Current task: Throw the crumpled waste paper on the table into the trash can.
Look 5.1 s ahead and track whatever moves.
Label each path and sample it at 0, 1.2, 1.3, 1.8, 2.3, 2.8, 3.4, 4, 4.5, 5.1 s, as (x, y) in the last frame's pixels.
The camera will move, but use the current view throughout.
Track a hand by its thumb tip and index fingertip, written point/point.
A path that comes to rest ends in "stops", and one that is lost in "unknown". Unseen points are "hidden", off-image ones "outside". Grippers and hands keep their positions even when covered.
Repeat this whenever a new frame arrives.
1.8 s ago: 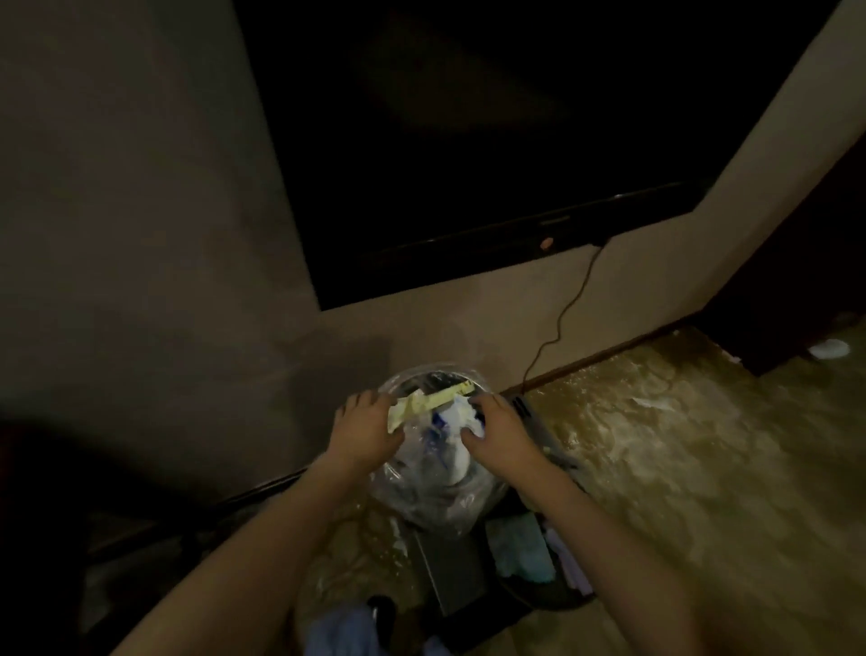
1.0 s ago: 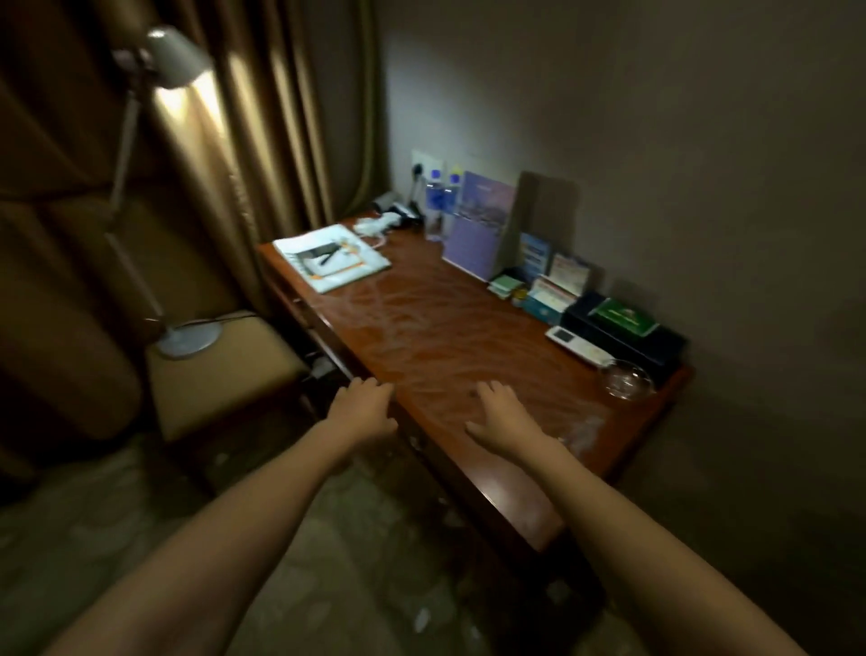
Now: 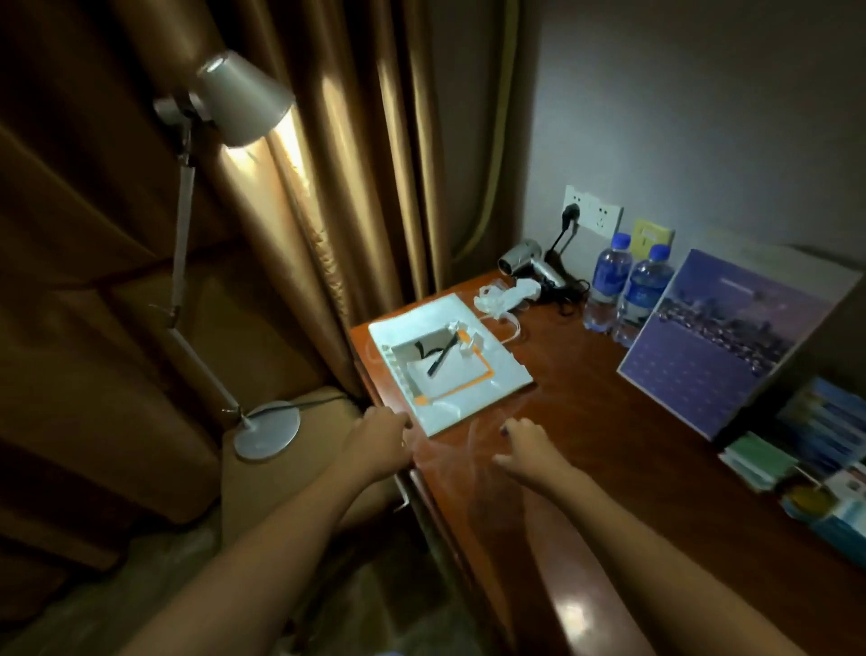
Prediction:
small crumpled white tissue: (468, 341) (472, 331) (472, 327) (461, 307) (485, 296) (485, 306) (481, 293) (473, 291) (490, 291) (506, 364)
crumpled white tissue wad: (490, 293) (490, 293) (490, 293) (490, 293) (494, 294) (486, 317) (480, 306) (474, 297) (492, 297) (508, 368)
large crumpled white tissue: (509, 298) (509, 298) (509, 298) (506, 300) (511, 295) (514, 310) (511, 308) (508, 310) (533, 314) (601, 419)
left hand: (411, 438)/(414, 424) (472, 323)/(468, 317) (470, 319)/(468, 316) (454, 299)/(461, 299) (491, 293)/(485, 282) (494, 298)/(488, 298) (482, 286)/(486, 285) (473, 276)/(471, 299) (491, 285)/(500, 283) (505, 357)/(510, 365)
right hand: (495, 445)/(506, 422) (507, 329)/(512, 322) (509, 324)/(514, 317) (497, 311)/(506, 298) (497, 305)/(503, 306) (511, 310)/(511, 300) (516, 308)/(519, 301) (509, 311)/(510, 311) (540, 306)/(533, 304) (601, 411)/(596, 398)

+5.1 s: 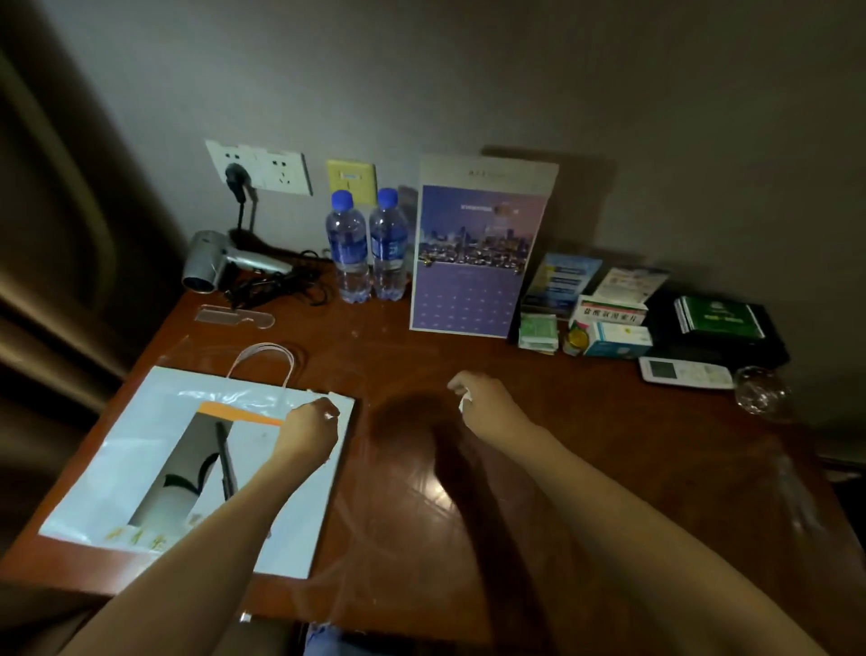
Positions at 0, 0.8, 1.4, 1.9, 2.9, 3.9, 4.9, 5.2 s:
small crumpled white tissue: (329, 415) (241, 406) (283, 401) (703, 577) outside outside hidden hidden
crumpled white tissue wad: (329, 415) (243, 407) (285, 401) (699, 572) outside outside hidden hidden
large crumpled white tissue: (464, 400) (313, 394) (370, 382) outside outside outside hidden hidden
left hand: (326, 413)/(333, 413) (242, 399)/(251, 399) (283, 396)/(292, 395) (742, 596)/(739, 581) outside outside outside outside
right hand: (465, 396)/(447, 384) (309, 396)/(311, 386) (367, 381)/(359, 386) outside outside outside outside outside

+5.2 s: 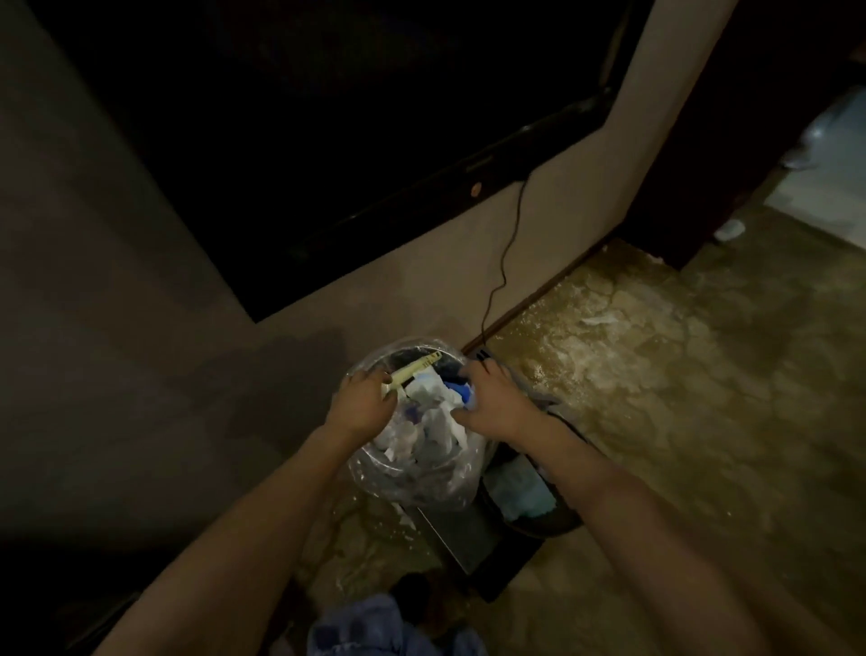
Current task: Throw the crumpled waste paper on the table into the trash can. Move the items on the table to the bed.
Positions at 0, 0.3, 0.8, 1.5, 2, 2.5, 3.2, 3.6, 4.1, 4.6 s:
left hand: (393, 388)/(388, 374) (337, 476)/(327, 458) outside unknown
right hand: (449, 408)/(459, 367) (436, 467)/(434, 424) outside unknown

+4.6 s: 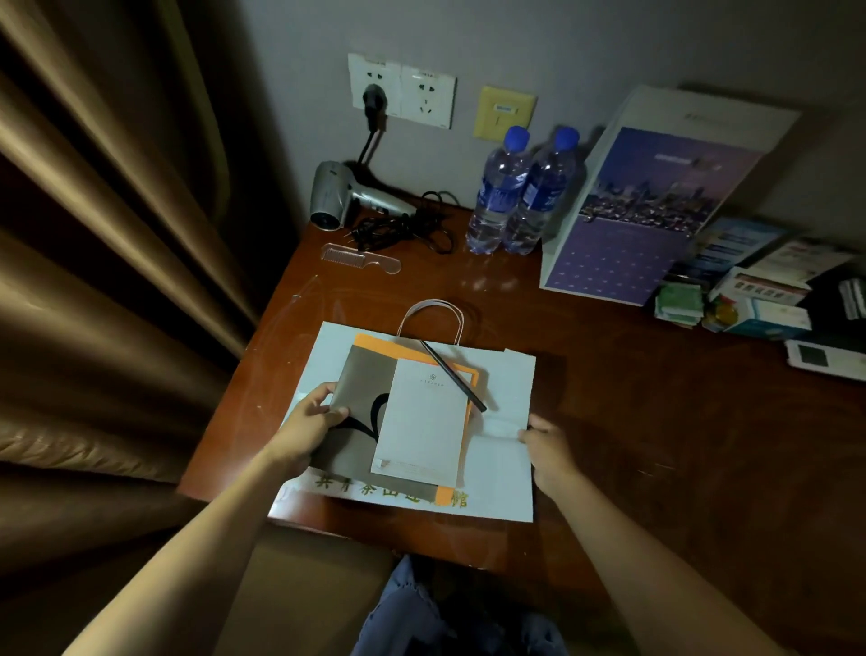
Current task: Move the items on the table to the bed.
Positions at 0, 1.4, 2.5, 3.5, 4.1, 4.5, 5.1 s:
white paper bag: (413, 422) outside hidden hidden outside outside outside
folders with notepad and pen: (398, 421) outside hidden hidden outside hidden hidden
left hand: (344, 408)/(351, 397) outside unknown
right hand: (518, 436)/(505, 418) outside unknown

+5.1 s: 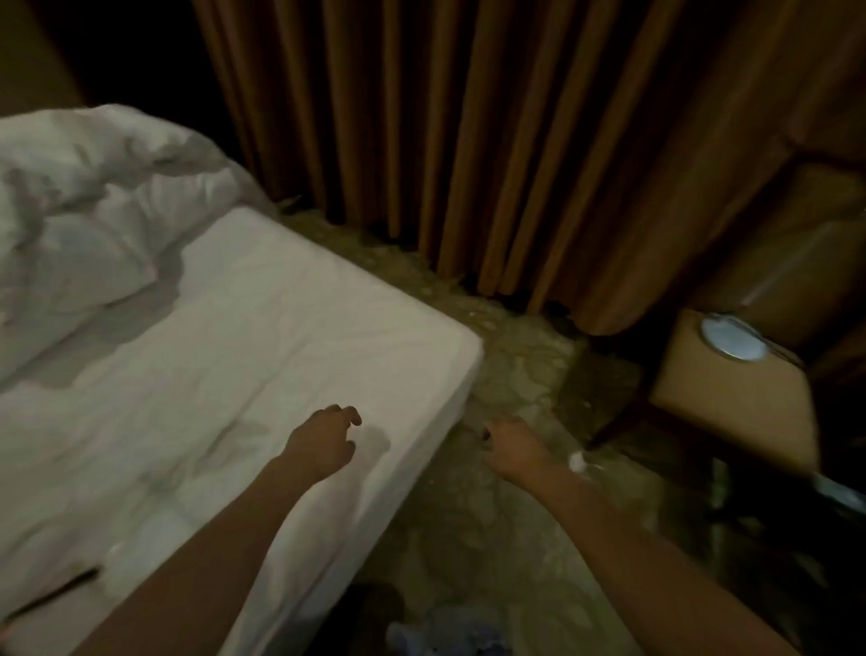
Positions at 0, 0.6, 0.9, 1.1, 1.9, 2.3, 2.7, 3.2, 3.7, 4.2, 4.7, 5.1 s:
left hand: (364, 433)/(371, 409) (762, 432)/(774, 427) outside outside outside outside outside outside outside outside outside outside
right hand: (492, 442)/(493, 433) outside outside outside outside outside outside outside outside outside outside outside

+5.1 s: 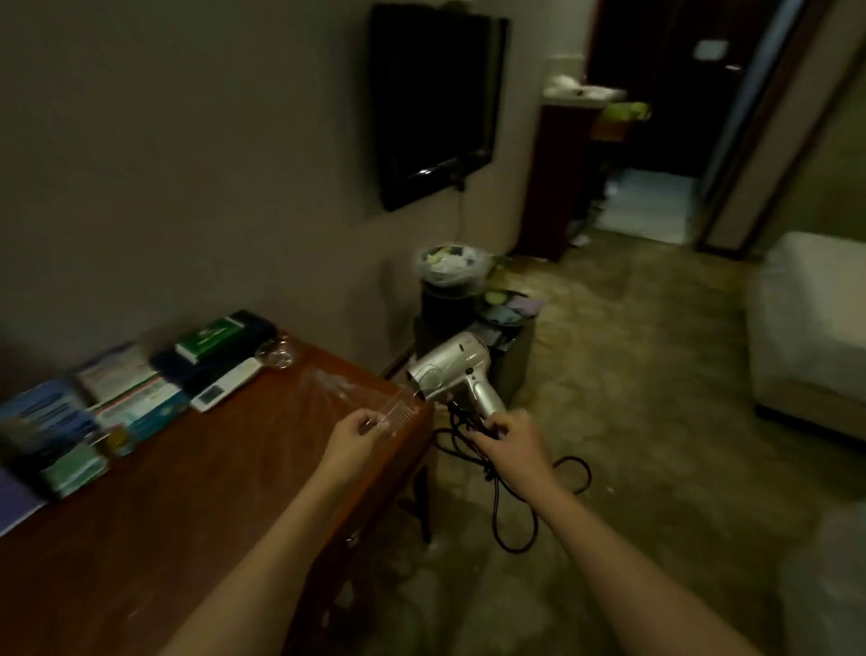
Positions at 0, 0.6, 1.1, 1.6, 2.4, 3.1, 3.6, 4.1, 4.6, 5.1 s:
clear plastic comb: (396, 413) (812, 420) outside outside outside hidden hidden hidden hidden hidden
silver hair dryer with cord: (456, 368) outside outside outside outside outside hidden hidden hidden hidden
left hand: (388, 422)/(392, 428) (802, 420)/(806, 425) outside outside outside outside outside outside outside outside
right hand: (466, 433)/(480, 438) outside outside outside outside outside outside outside (48, 653)/(26, 650) outside

